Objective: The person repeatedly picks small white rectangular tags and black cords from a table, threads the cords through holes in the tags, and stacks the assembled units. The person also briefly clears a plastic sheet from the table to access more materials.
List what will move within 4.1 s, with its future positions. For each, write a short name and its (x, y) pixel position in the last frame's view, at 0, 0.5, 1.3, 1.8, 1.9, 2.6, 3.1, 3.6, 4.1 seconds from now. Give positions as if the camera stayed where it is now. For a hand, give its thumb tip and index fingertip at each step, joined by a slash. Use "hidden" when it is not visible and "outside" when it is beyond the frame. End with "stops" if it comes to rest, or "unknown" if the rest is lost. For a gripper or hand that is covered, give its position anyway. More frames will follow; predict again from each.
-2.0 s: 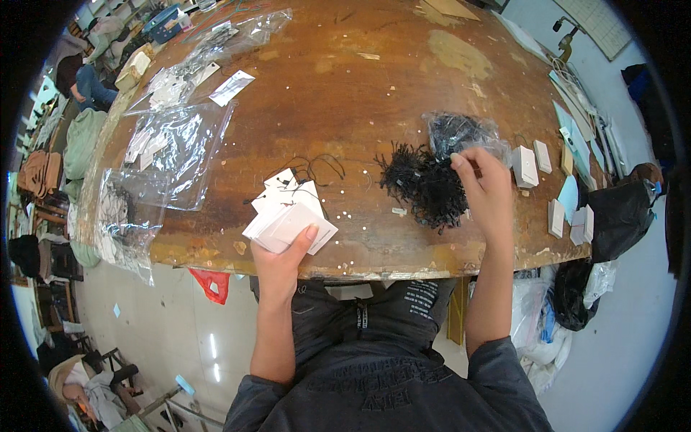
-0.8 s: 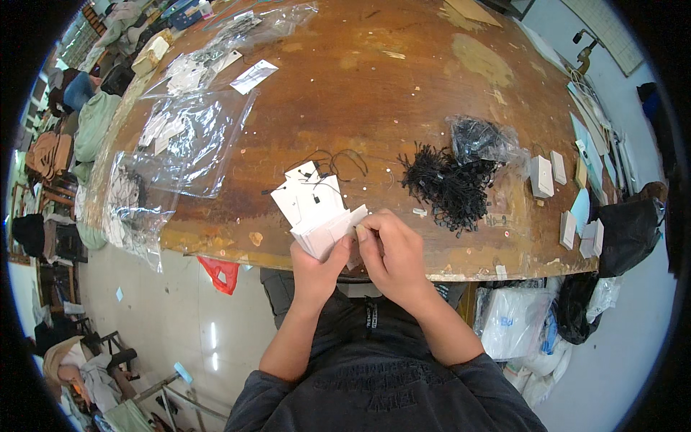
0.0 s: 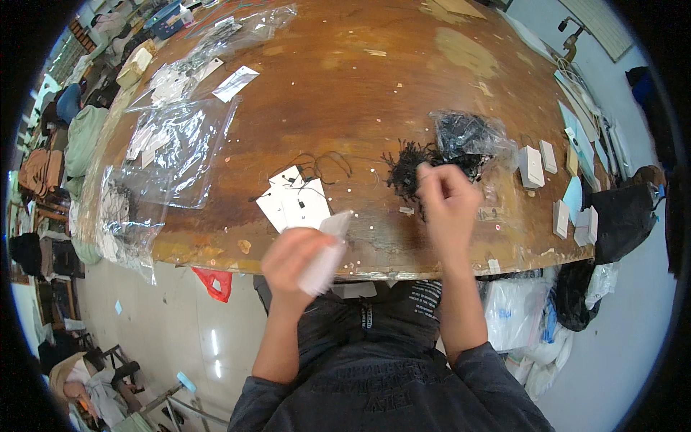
stack of white tags: (321, 268) (256, 234) (290, 243) (293, 237) (289, 238) (299, 236) (307, 245) (284, 229) (254, 226)
white hang tag: (337, 225) (310, 209) (310, 209) hidden hidden hidden hidden hidden hidden
white hang tag: hidden hidden hidden hidden hidden (331, 227) (339, 218) (324, 202) hidden
left hand: (328, 249)/(319, 233) (282, 221)/(269, 216) (320, 237)/(312, 228) (309, 232)/(299, 212) (304, 232)/(292, 211) (323, 234)/(308, 214) (339, 240)/(327, 224) (316, 225)/(300, 208) (264, 220)/(250, 200)
right hand: (412, 175)/(416, 187) (410, 185)/(415, 182) (469, 173)/(464, 183) (529, 181)/(519, 189) (494, 154)/(488, 156) (543, 183)/(541, 181) (350, 218)/(351, 217) (456, 167)/(458, 180) (502, 161)/(492, 171)

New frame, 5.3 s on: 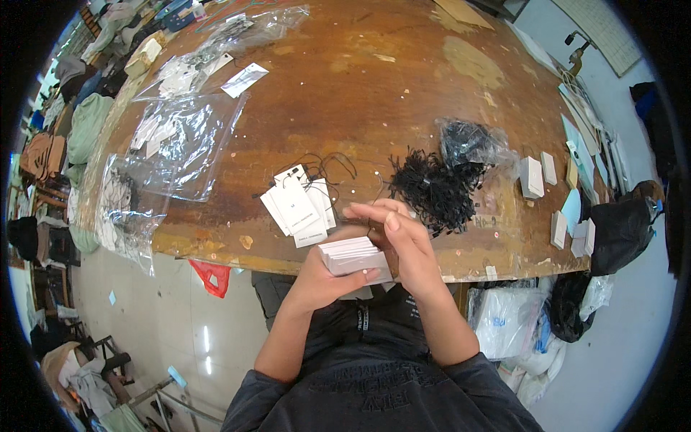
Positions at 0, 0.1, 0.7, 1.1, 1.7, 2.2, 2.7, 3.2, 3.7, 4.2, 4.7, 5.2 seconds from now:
stack of white tags: (354, 259) (358, 267) (327, 240) (312, 231) (370, 282) (259, 221) (345, 247) (326, 244) (312, 236) (361, 273) (249, 214) (279, 229)
white hang tag: hidden hidden hidden (345, 220) (365, 229) (306, 205) (306, 205) hidden hidden hidden hidden hidden
white hang tag: hidden hidden hidden hidden hidden hidden hidden hidden (343, 215) (350, 215) (306, 201) (323, 193)
black tag cord: (362, 221) (380, 232) (371, 225) (364, 220) (386, 232) (298, 187) hidden hidden hidden hidden hidden hidden
left hand: (375, 272)/(370, 235) (377, 283)/(375, 255) (331, 239)/(326, 212) (333, 228)/(323, 212) (366, 260)/(375, 252) (286, 210)/(273, 199) (372, 257)/(371, 226) (337, 241)/(341, 217) (337, 233)/(330, 217) (353, 248)/(364, 240) (259, 202)/(251, 187) (305, 221)/(283, 202)
right hand: (382, 217)/(365, 203) (413, 192)/(397, 177) (434, 183)/(432, 178) (363, 224)/(366, 223) (391, 209)/(396, 216) (452, 191)/(458, 193) (430, 201)/(422, 206) (457, 189)/(452, 192) (355, 229)/(358, 226) (362, 226)/(364, 232) (464, 191)/(467, 193) (472, 171)/(471, 170)

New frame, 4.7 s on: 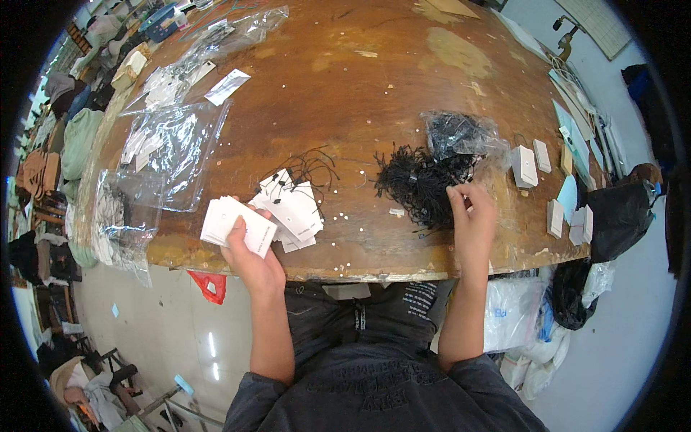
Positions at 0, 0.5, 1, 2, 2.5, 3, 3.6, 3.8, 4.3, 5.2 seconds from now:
stack of white tags: (236, 226) (266, 239) (353, 267) (314, 270) (323, 283) (204, 225) (264, 231) (287, 232) (360, 266) (293, 237)
white hang tag: (292, 210) (307, 201) (307, 201) (307, 201) (307, 201) hidden hidden hidden hidden hidden
white hang tag: hidden hidden hidden (329, 224) (300, 226) (307, 200) (335, 193) stops
left hand: (245, 214)/(238, 198) (291, 230)/(268, 212) (382, 279)/(378, 253) (325, 246)/(318, 237) (317, 254)/(315, 251) (231, 208)/(213, 205) (274, 224)/(261, 205) (300, 229)/(286, 206) (379, 280)/(381, 247) (298, 233)/(286, 211)
right hand: (454, 189)/(457, 190) (459, 169)/(458, 168) (372, 216)/(375, 215) (338, 240)/(335, 233) (320, 245)/(322, 246) (315, 217)/(321, 190) (424, 188)/(433, 178) (447, 177)/(451, 177) (386, 224)/(382, 227) (432, 212)/(441, 233)

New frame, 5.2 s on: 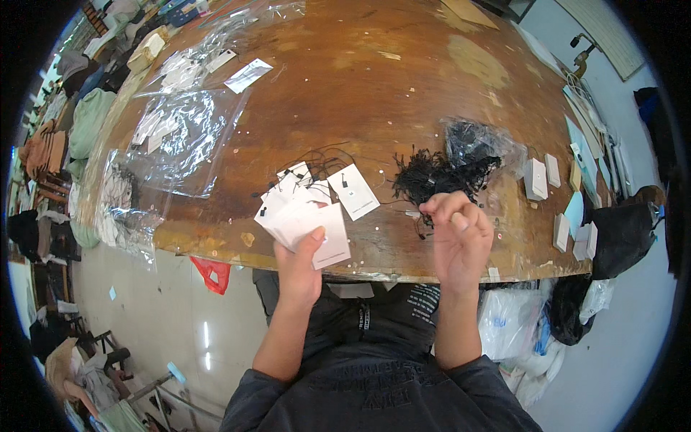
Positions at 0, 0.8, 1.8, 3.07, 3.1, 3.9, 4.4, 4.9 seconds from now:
stack of white tags: (308, 231) (323, 247) (344, 256) (334, 228) (333, 228) (346, 262) (295, 216) (313, 226)
left hand: (314, 227)/(302, 204) (352, 239)/(345, 225) (368, 267)/(369, 248) (363, 232)/(351, 211) (364, 233)/(351, 212) (358, 246)/(358, 231) (321, 212)/(308, 201) (320, 221)/(313, 201)
right hand: (451, 215)/(457, 237) (362, 224)/(366, 218) (411, 255)/(401, 246) (376, 233)/(376, 231) (372, 234)/(373, 232) (367, 229)/(373, 225) (460, 211)/(463, 216) (457, 254)/(456, 242)

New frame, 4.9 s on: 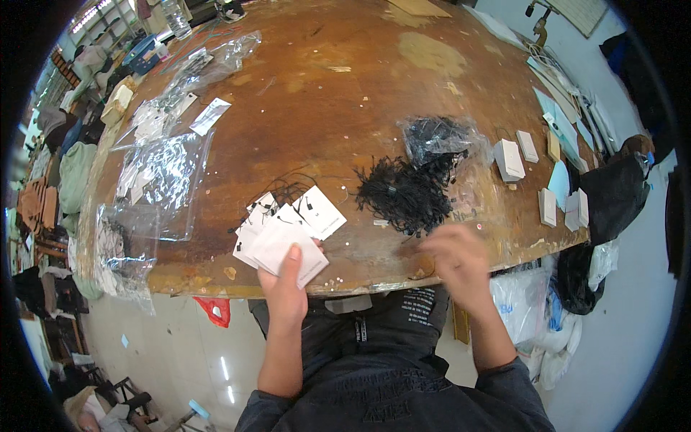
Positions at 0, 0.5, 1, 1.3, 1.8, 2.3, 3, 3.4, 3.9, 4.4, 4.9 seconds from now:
stack of white tags: (286, 252) (300, 261) (305, 261) (300, 254) (295, 260) (322, 284) (312, 279) (306, 274) (280, 259) (292, 249) (291, 267)
black tag cord: hidden hidden hidden hidden hidden hidden hidden (397, 261) (397, 261) (383, 264) (340, 279)
left hand: (291, 246)/(283, 228) (306, 257)/(290, 235) (309, 256)/(299, 237) (313, 251)/(300, 234) (319, 253)/(310, 236) (333, 261)/(325, 248) (324, 253)/(315, 242) (329, 251)/(321, 241) (314, 250)/(302, 240) (302, 245)/(292, 227) (295, 257)/(290, 231)
right hand: (432, 254)/(428, 244) (422, 283)/(417, 270) (489, 218)/(492, 208) (369, 235)/(366, 230) (328, 239)/(334, 235) (331, 236)/(332, 238) (345, 231)/(343, 236) (332, 231)/(336, 234) (418, 192)/(422, 197) (395, 267)/(387, 262) (354, 280)/(351, 278)

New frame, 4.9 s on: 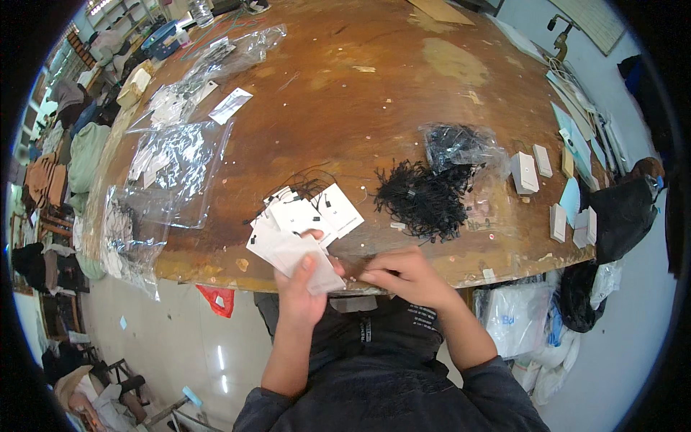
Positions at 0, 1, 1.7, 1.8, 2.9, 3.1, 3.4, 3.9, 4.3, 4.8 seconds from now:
stack of white tags: (306, 262) (299, 249) (326, 274) (335, 278) (324, 271) (335, 270) (291, 256) (312, 250) (305, 257) (322, 278)
black tag cord: (354, 279) (336, 257) hidden hidden hidden hidden hidden hidden hidden hidden
black tag cord: hidden hidden hidden hidden (393, 225) (357, 249) (350, 262) (340, 249) (334, 240) hidden
left hand: (311, 253)/(307, 227) (322, 240)/(310, 225) (335, 256)/(332, 240) (335, 255)/(335, 240) (350, 269)/(346, 251) (349, 268)/(350, 247) (305, 251)/(306, 231) (327, 247)/(319, 228) (331, 247)/(323, 235) (337, 257)/(332, 244)
right hand: (367, 280)/(363, 278) (342, 256)/(344, 241) (346, 238)/(349, 238) (348, 237)/(351, 239) (405, 218)/(405, 216) (362, 251)/(358, 242) (379, 265)/(377, 260) (347, 244)/(354, 242) (344, 240)/(346, 238) (343, 238)/(344, 237)

